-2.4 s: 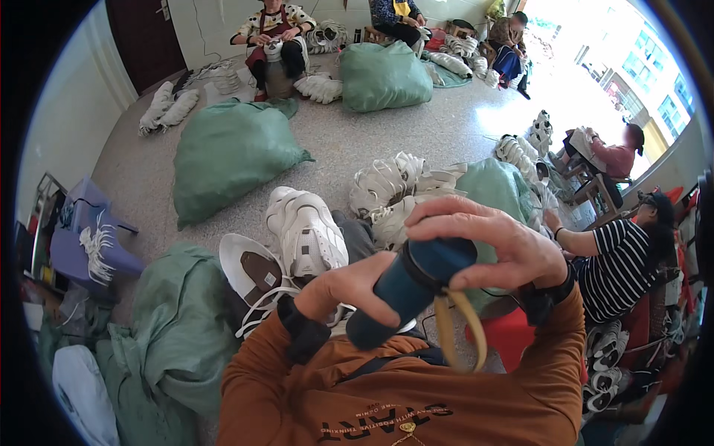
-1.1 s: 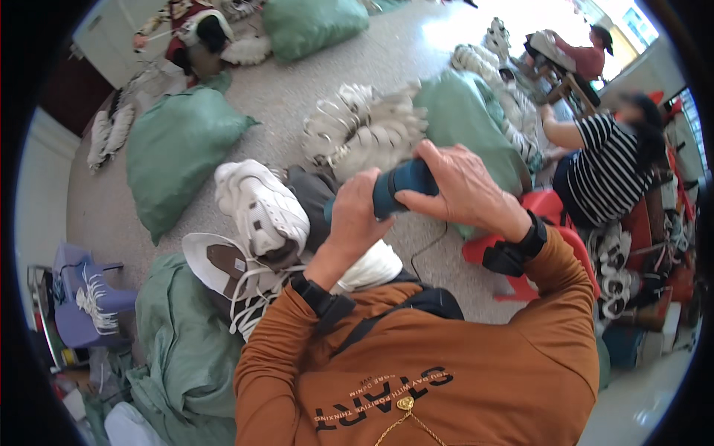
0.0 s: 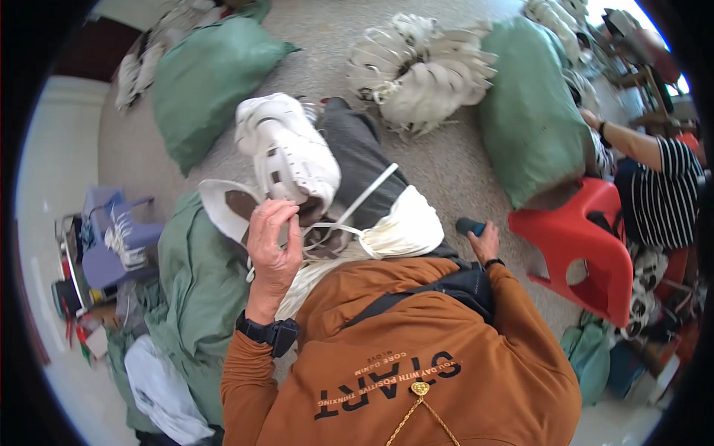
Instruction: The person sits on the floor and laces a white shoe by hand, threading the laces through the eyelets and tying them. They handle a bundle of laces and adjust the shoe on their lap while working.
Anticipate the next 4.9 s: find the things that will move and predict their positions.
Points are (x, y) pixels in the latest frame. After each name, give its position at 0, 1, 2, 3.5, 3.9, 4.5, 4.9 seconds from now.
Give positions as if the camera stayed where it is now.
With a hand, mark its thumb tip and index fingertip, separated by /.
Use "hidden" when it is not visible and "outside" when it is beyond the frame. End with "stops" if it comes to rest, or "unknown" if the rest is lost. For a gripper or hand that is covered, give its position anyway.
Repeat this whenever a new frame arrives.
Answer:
white shoelace: (340, 226) (339, 244) (333, 172) (336, 176) (333, 178) (335, 205) (345, 186)
left hand: (291, 217)/(294, 209) (345, 256)/(336, 218) (331, 173)/(309, 173) (345, 191)/(335, 174) (322, 187)/(329, 178) (306, 183)/(315, 186) (330, 173)/(325, 169)
right hand: (470, 232)/(487, 222) (356, 246)/(364, 239) (336, 168)/(332, 163) (328, 165)/(339, 158) (331, 173)/(352, 165) (336, 165)/(341, 155) (339, 169)/(337, 153)

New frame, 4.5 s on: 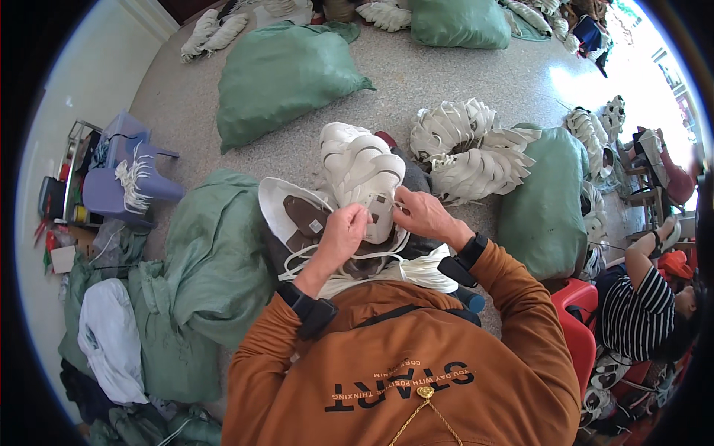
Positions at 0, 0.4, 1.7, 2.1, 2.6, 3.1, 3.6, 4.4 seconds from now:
white shoelace: (385, 240) (396, 228) (416, 216) (413, 209) (394, 220) (389, 206) (389, 218) (400, 204)
left hand: (371, 214)/(374, 218) (387, 212)/(384, 208) (386, 237)/(388, 249) (397, 231)/(397, 244) (381, 225)/(382, 226) (380, 207)/(381, 202) (366, 242)/(359, 240) (362, 188)/(358, 176)
right hand: (398, 209)/(403, 203) (398, 212)/(401, 200) (442, 217)/(435, 222) (411, 231)/(399, 216) (410, 224)/(405, 213) (396, 215)/(397, 212) (400, 208)/(401, 207) (417, 208)/(419, 206)

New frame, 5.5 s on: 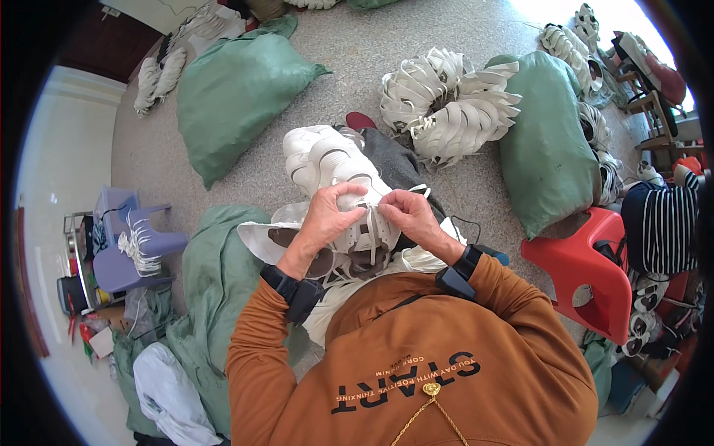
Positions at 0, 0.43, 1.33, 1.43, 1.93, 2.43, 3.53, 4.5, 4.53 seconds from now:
white nested shoe uppers: (346, 186) (346, 184) (340, 184) (337, 183) (341, 198) (327, 206) (347, 188) stops
white shoelace: (373, 210) (372, 207) (358, 210) (356, 208) (355, 224) (348, 206) (375, 191) stops
left hand: (362, 210)/(364, 194) (362, 207)/(363, 193) (350, 191)/(367, 185) (350, 191)/(362, 184) (343, 217)/(348, 205) (302, 210)/(313, 208) (340, 194)/(338, 193) stops
right hand: (382, 208)/(381, 210) (381, 206)/(379, 210) (363, 209)/(363, 204) (363, 208)/(362, 202) (303, 192)/(305, 185) (371, 135)/(362, 134) (408, 207)/(400, 201) (360, 229)/(358, 222) (357, 230)/(356, 225)

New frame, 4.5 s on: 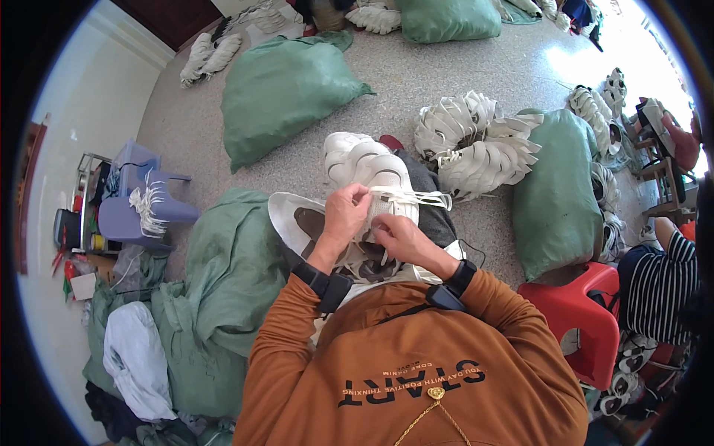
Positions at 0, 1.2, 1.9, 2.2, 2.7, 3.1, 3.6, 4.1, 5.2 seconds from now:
white shoelace: (402, 197) (398, 200) (400, 195) (386, 218) (405, 223) (417, 205) (384, 215) (358, 233) (402, 244)
left hand: (370, 195)/(368, 195) (363, 209)/(363, 201) (366, 206)/(365, 197) (371, 212)/(365, 205) (387, 231)/(381, 222) (392, 222)/(386, 214) (369, 231)/(370, 227) (338, 246)/(340, 237) (399, 215)/(359, 184)
right hand: (377, 231)/(377, 228) (389, 229)/(384, 215) (378, 209)/(384, 210) (402, 261)/(409, 261) (442, 213)/(440, 229) (456, 189)/(448, 186) (400, 208)/(396, 207) (355, 236)/(351, 230) (452, 278)/(444, 277)

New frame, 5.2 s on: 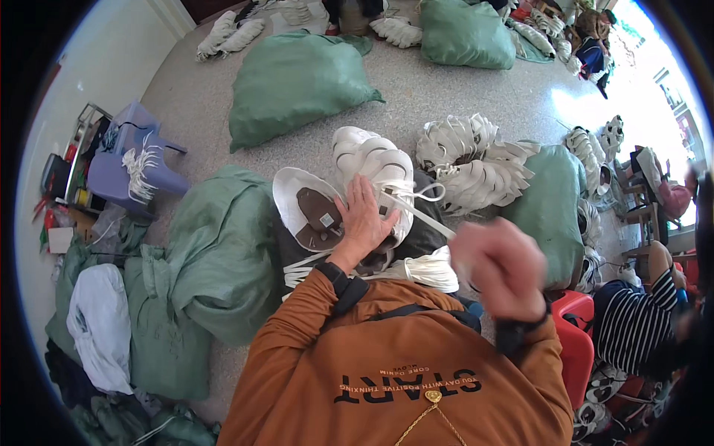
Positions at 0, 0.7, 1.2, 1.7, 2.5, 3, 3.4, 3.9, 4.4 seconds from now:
white shoelace: (422, 215) (419, 232) (390, 208) (391, 212) (394, 196) (411, 200) (407, 201) (402, 258) (393, 254)
left hand: (395, 213)/(362, 178) (411, 244)/(412, 238) (410, 245)/(408, 239) (408, 244)/(408, 236) (409, 242)/(405, 238) (407, 240)/(402, 237) (414, 229)/(414, 240) (439, 350)/(421, 375) (426, 369)/(429, 374)
right hand: (464, 253)/(458, 249) (457, 198)/(456, 196) (379, 164)/(378, 159) (380, 189)/(374, 186) (410, 197)/(412, 196) (445, 206)/(436, 206) (384, 160)/(385, 147) (373, 160)/(383, 155) (418, 224)/(414, 222)

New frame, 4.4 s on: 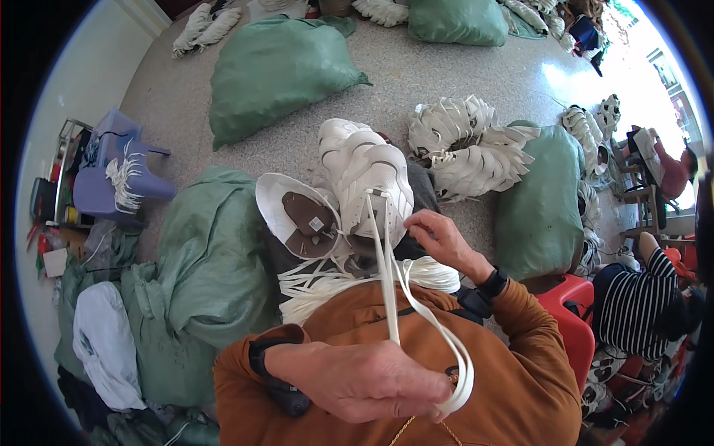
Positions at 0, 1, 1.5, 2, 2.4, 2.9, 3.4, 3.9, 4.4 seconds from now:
white nested shoe uppers: (370, 184) (355, 182) (366, 183) (369, 178) stops
white shoelace: (390, 284) (393, 310) (391, 311) (385, 276) (355, 251) (378, 288) (374, 248) (385, 197) (380, 198)
left hand: (429, 407)/(433, 407) (408, 383)/(400, 402) (403, 432)/(418, 427) (388, 417)/(392, 414) (321, 287)/(325, 299) (395, 398)/(399, 402) (377, 208)/(388, 207) (312, 206)/(312, 215) (149, 219)/(150, 225)
right hand: (415, 224)/(410, 221) (345, 148)/(351, 143) (391, 233)/(397, 202) (386, 235)/(381, 210) (380, 256)/(367, 243) (367, 215)/(360, 227) (379, 270)/(376, 276) (523, 213)/(520, 233) (580, 232)/(575, 236)

